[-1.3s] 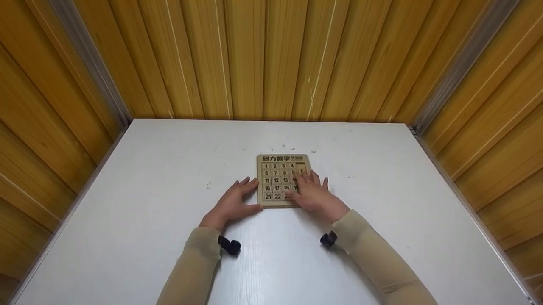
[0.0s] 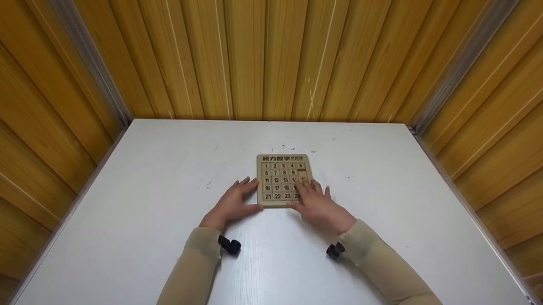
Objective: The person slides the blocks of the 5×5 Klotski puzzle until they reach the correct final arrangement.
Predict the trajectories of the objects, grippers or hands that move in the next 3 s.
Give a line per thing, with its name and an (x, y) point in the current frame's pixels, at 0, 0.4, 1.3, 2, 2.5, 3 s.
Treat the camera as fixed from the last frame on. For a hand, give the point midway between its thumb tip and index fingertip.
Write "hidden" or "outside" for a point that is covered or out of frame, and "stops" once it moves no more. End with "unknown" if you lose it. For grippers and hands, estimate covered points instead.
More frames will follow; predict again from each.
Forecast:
right hand: (297, 192) (296, 188) (298, 201) (297, 195) (299, 208) (299, 211)

